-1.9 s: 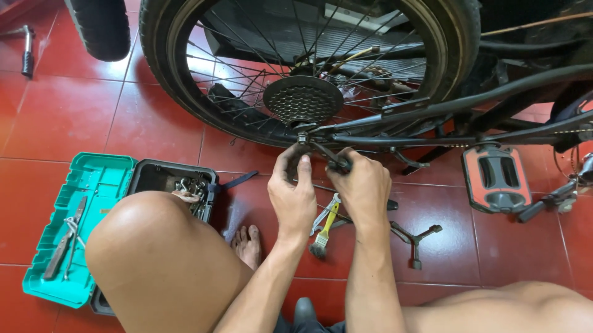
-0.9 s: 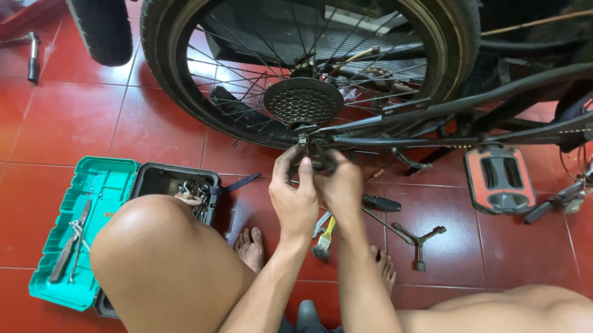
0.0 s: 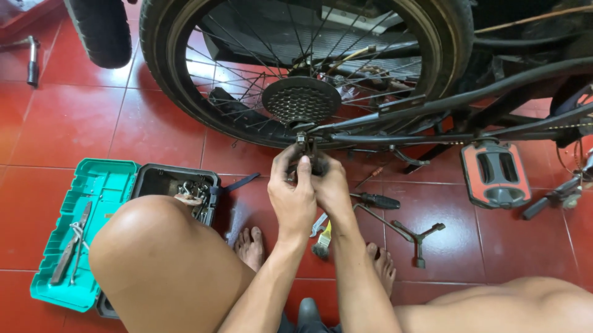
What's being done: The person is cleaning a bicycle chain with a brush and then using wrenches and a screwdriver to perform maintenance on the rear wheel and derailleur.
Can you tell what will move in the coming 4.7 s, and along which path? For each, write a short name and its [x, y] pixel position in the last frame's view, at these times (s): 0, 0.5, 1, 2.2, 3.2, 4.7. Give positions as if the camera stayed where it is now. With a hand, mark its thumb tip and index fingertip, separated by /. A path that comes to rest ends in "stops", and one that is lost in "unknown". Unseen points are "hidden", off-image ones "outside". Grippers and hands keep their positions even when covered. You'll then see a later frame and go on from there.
black rear derailleur: [308, 155] [308, 155] [306, 154] [309, 154] [308, 158] [331, 167]
left hand: [306, 160]/[303, 147] [306, 161]/[301, 146] [307, 160]/[301, 145] [307, 162]/[301, 147] [308, 159]/[294, 143] [321, 208]/[320, 188]
right hand: [295, 167]/[300, 161] [292, 169]/[294, 166] [294, 167]/[296, 168] [303, 168]/[311, 166] [307, 188]/[313, 169] [348, 204]/[348, 207]

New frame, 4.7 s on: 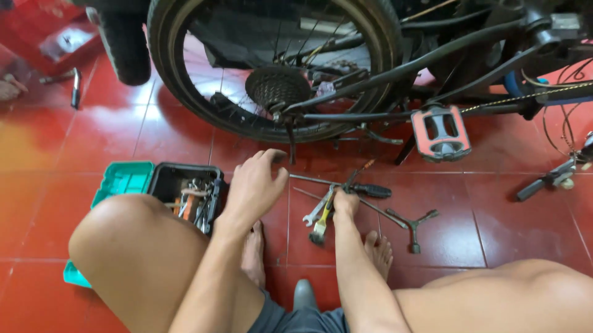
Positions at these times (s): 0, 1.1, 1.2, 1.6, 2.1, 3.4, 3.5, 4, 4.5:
yellow-handled brush: [322, 223] [322, 223] [322, 223] [322, 223] [322, 223] [317, 219] [317, 226] [419, 101] outside
small thin screwdriver: [315, 196] [331, 208] [326, 207] [366, 191] [544, 202] [393, 220] stops
left hand: [282, 173]/[284, 157] [385, 84]/[401, 58] [404, 70]/[418, 42] [469, 13]/outside [456, 77]/[458, 57] [304, 93]/[319, 70] [314, 82]/[332, 55] [430, 11]/outside [466, 50]/[467, 23]
right hand: [336, 189]/[337, 193] [333, 211]/[340, 207] [334, 215]/[339, 208] [383, 208]/[383, 187] [541, 241]/[549, 207] [332, 216]/[318, 203] [332, 216]/[322, 211] [458, 121]/[450, 116] outside

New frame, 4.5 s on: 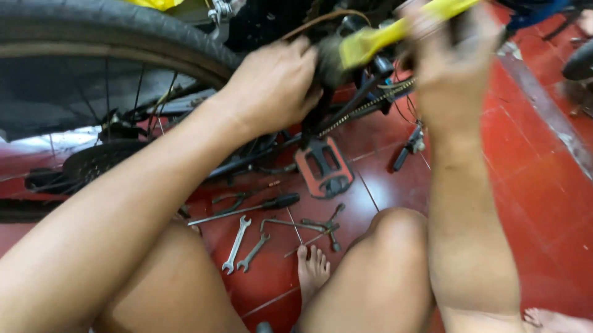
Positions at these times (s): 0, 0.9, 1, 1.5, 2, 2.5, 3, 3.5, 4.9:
yellow-handled brush: [385, 37] [338, 7] outside [270, 52] [292, 48] outside outside outside [387, 15]
left hand: [315, 88]/[306, 63] [211, 82]/[200, 24] [201, 88]/[190, 30] [201, 91]/[194, 47] [201, 94]/[194, 48] [206, 100]/[201, 50] [209, 100]/[204, 53] [213, 100]/[208, 47] [281, 163]/[285, 140]
right hand: [416, 9]/[415, 10] [337, 39]/[342, 19] [352, 24]/[358, 3] [286, 50]/[282, 37] [314, 30]/[312, 24] outside outside outside [388, 20]/[387, 4]

